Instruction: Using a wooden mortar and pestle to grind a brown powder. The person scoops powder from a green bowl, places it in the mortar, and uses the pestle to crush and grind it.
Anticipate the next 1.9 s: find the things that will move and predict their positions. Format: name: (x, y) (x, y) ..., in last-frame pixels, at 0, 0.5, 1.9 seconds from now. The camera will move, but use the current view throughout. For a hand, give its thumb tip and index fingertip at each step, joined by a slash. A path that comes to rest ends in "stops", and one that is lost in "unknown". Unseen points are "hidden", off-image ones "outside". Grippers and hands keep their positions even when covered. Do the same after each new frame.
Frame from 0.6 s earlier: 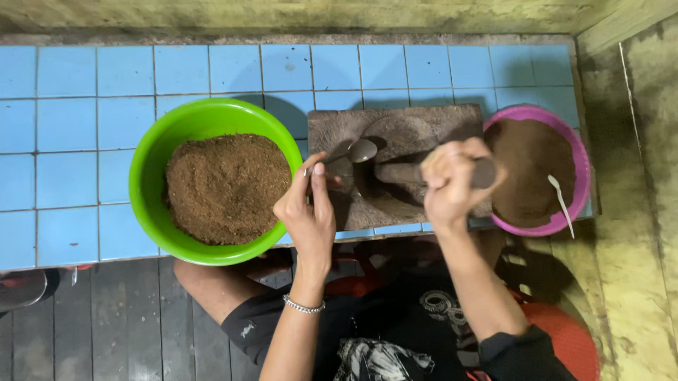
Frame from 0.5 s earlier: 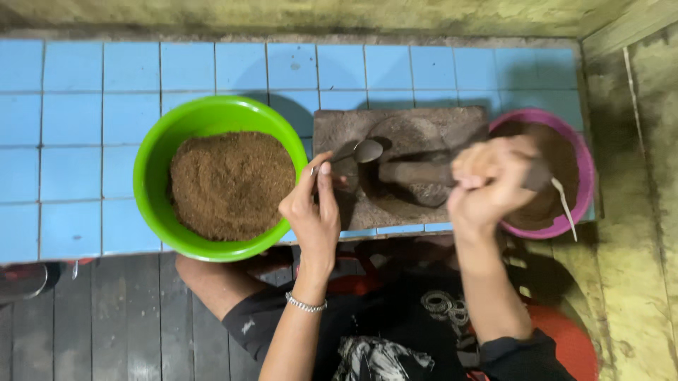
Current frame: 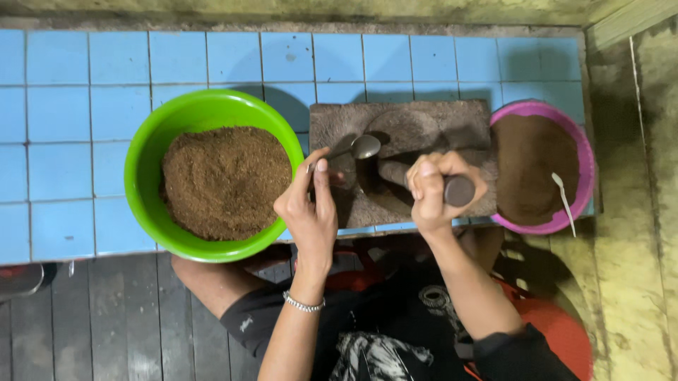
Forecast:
wooden pestle: (421, 180) (483, 187) (461, 182)
right hand: (418, 159)/(424, 190) (561, 178)/(545, 204) (502, 158)/(493, 185)

